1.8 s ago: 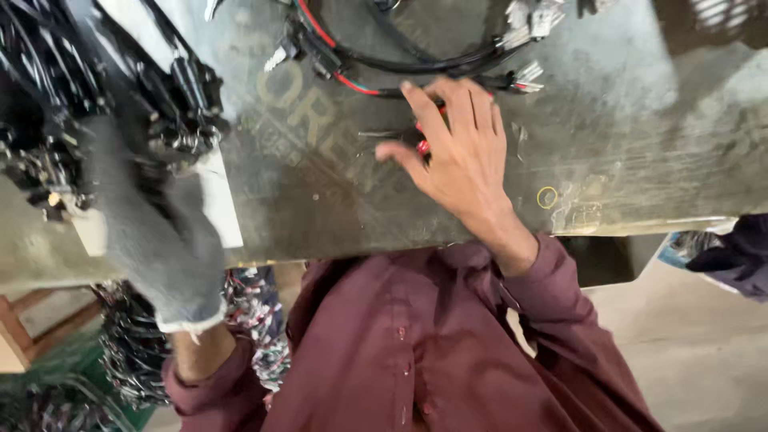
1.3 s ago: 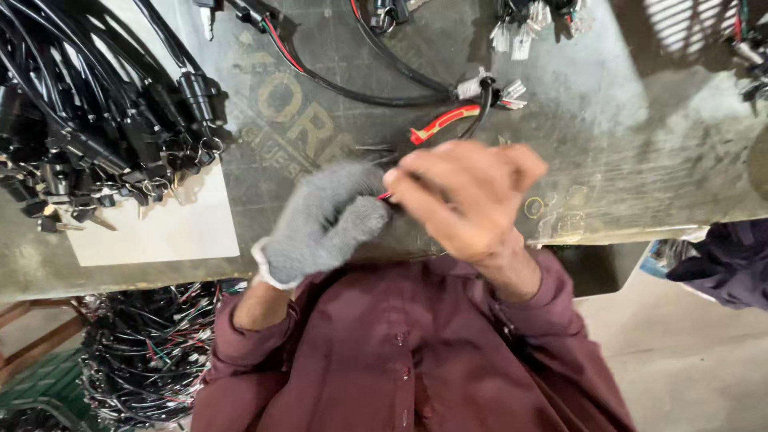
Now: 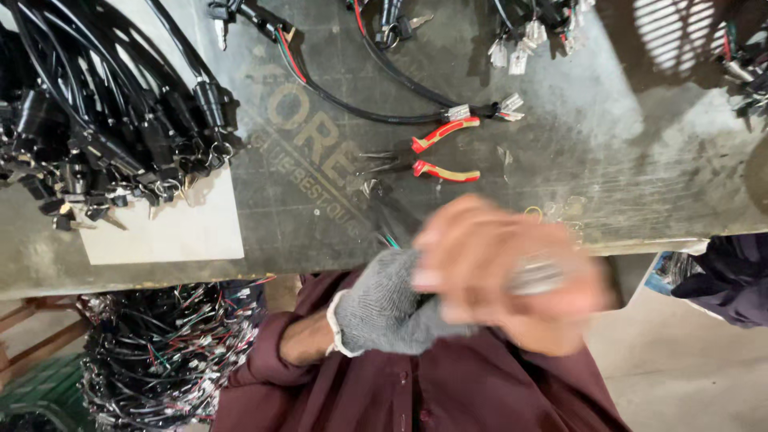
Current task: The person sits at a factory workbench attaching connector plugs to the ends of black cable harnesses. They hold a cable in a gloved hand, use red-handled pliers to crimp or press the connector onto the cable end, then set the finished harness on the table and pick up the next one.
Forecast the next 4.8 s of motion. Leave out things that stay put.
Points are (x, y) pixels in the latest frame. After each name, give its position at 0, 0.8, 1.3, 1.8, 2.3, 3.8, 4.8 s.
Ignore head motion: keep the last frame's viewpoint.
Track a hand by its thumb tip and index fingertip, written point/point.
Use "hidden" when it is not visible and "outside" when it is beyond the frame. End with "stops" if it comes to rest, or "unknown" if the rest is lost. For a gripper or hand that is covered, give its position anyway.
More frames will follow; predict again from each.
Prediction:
red-handled pliers: (425, 157) (425, 157) (425, 157) (425, 157) (425, 157) (413, 204) (417, 213)
black cable harness with key switch: (414, 254) (358, 170) (258, 223) (275, 167) (315, 128) (441, 156) (412, 141)
left hand: (455, 315)/(455, 276) (360, 205)/(375, 179) (385, 226)/(359, 200) (403, 233)/(391, 206) (404, 226)/(410, 187) (366, 253)/(360, 238) (394, 237)/(369, 177)
right hand: (616, 273)/(476, 270) (392, 211)/(377, 165) (400, 218)/(382, 188) (407, 218)/(396, 192) (393, 214)/(389, 208) (392, 208)/(403, 190) (405, 222)/(418, 203)

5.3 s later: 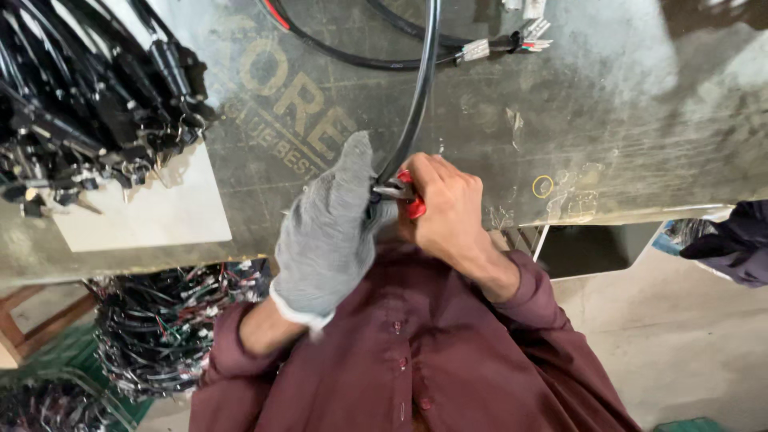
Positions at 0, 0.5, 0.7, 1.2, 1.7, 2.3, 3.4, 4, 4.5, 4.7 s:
red-handled pliers: (410, 194) (403, 183) (403, 135) (419, 116) stops
black cable harness with key switch: (421, 102) (446, 119) (265, 153) outside outside stops
black cable harness with key switch: (342, 56) (342, 56) (342, 56) (340, 44) (412, 148) (364, 249) (351, 91) (226, 195) (302, 44) (290, 77)
left hand: (376, 213)/(356, 142) (392, 220)/(373, 141) (310, 193)/(268, 143) (248, 118)/(193, 65) (405, 241)/(422, 242) (290, 219)/(343, 207) (342, 195)/(381, 165) (363, 194)/(336, 165) (388, 196)/(362, 141) (397, 185)/(382, 139)
right hand: (391, 203)/(413, 182) (384, 193)/(392, 169) (371, 163)/(408, 121) (325, 51)/(316, 38) (443, 170)/(407, 156) (375, 251)/(386, 232) (448, 82)/(425, 66) (377, 191)/(373, 157) (405, 172)/(389, 145) (404, 176)/(386, 172)

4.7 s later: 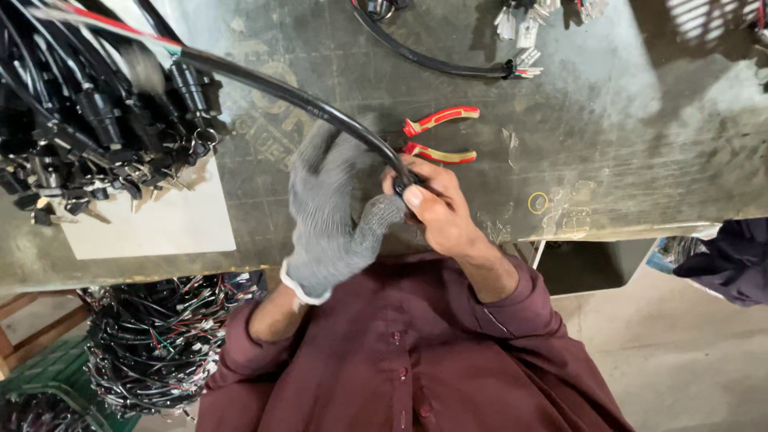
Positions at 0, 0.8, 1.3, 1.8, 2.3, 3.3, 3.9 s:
red-handled pliers: (418, 137) (418, 137) (415, 149) (404, 193) (407, 200) (404, 212) (412, 213)
black cable harness with key switch: (300, 98) (306, 84) (342, 73) (444, 115) (405, 97) (435, 109) (460, 134)
left hand: (398, 201)/(385, 157) (369, 197)/(379, 181) (341, 183)/(349, 159) (366, 241)/(357, 190) (388, 235)/(352, 163) (352, 227)/(351, 171) (391, 262)/(387, 186)
right hand: (405, 193)/(387, 188) (380, 194)/(374, 175) (408, 164)/(426, 121) (390, 193)/(402, 179) (397, 200)/(393, 178) (383, 224)/(402, 198) (372, 217)/(390, 195)

